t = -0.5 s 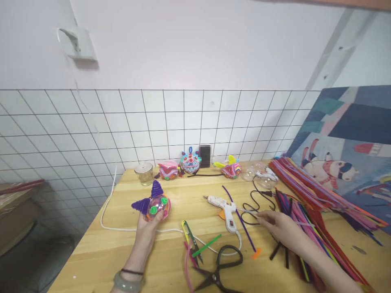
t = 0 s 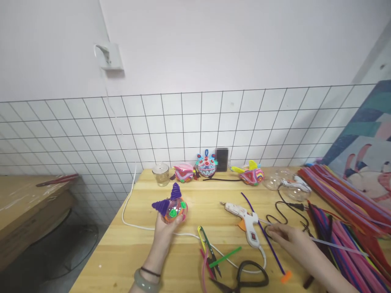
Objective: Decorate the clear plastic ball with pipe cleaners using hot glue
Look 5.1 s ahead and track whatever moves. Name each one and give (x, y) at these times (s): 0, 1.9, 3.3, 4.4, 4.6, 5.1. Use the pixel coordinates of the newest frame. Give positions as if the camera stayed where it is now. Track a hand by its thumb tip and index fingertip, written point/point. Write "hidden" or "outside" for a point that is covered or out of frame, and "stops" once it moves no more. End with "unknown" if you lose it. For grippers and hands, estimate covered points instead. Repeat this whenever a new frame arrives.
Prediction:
clear plastic ball with purple ears and green eyes: (176, 211) (176, 212) (193, 224) stops
short pink pipe cleaner: (203, 272) hidden (193, 211) (194, 209) stops
left hand: (182, 214)/(172, 202) (181, 215)/(173, 203) (185, 217)/(188, 208) stops

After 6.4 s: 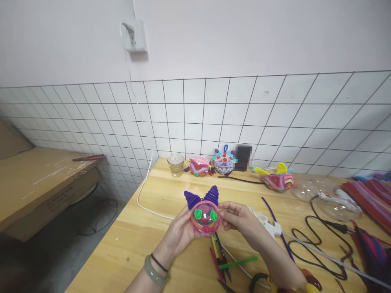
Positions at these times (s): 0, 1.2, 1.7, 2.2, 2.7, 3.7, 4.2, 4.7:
right hand: (217, 212)/(215, 211) (214, 212)/(214, 211) (214, 212)/(215, 212) (216, 210)/(214, 209) (217, 210)/(215, 209) (218, 213)/(216, 205) (219, 212)/(219, 204) (220, 210)/(222, 203)

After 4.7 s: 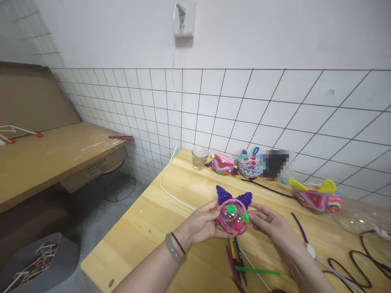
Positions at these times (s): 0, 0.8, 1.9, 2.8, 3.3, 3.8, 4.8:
left hand: (222, 213)/(230, 203) (223, 213)/(231, 203) (219, 210)/(224, 201) (222, 213)/(226, 201) (222, 214)/(227, 202) (222, 215)/(227, 203) (215, 217)/(222, 201)
right hand: (246, 212)/(247, 206) (246, 212)/(246, 204) (250, 217)/(246, 201) (252, 222)/(243, 202) (251, 223)/(242, 203) (251, 224)/(241, 204) (250, 226)/(245, 219)

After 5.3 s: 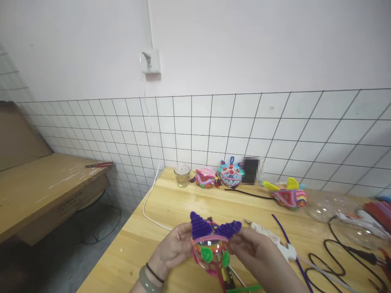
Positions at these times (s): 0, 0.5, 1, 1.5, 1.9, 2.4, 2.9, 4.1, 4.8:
clear plastic ball with purple ears and green eyes: (211, 251) (215, 251) (217, 251) (216, 247) (216, 246) (216, 244) (216, 243) (216, 240) (216, 232)
short pink pipe cleaner: (210, 238) (214, 238) (215, 237) (215, 229) (215, 227) (215, 226) (216, 225) (215, 221) (216, 215)
left hand: (194, 248)/(200, 226) (201, 249)/(210, 229) (204, 246)/(211, 232) (201, 242)/(205, 224) (202, 240)/(206, 225) (203, 239)/(207, 224) (203, 238)/(208, 223) (203, 236)/(207, 222) (205, 228)/(208, 218)
right hand: (225, 246)/(222, 249) (224, 236)/(235, 242) (226, 233)/(237, 242) (225, 231)/(234, 239) (224, 230)/(233, 238) (226, 230)/(232, 237) (229, 234)/(230, 235) (232, 234)/(230, 219) (234, 234)/(229, 211)

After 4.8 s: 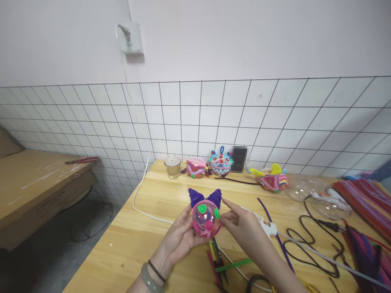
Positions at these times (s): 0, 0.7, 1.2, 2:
clear plastic ball with purple ears and green eyes: (206, 219) (206, 220) (206, 220) (183, 203)
short pink pipe cleaner: (206, 203) (206, 203) (206, 202) (216, 207)
white hot glue gun: (267, 227) (267, 227) (267, 227) (257, 227)
left hand: (195, 216)/(198, 207) (195, 216)/(200, 209) (193, 215)/(200, 207) (175, 203)/(179, 195)
right hand: (223, 219)/(218, 199) (222, 220)/(216, 201) (219, 215)/(214, 216) (247, 212)/(249, 219)

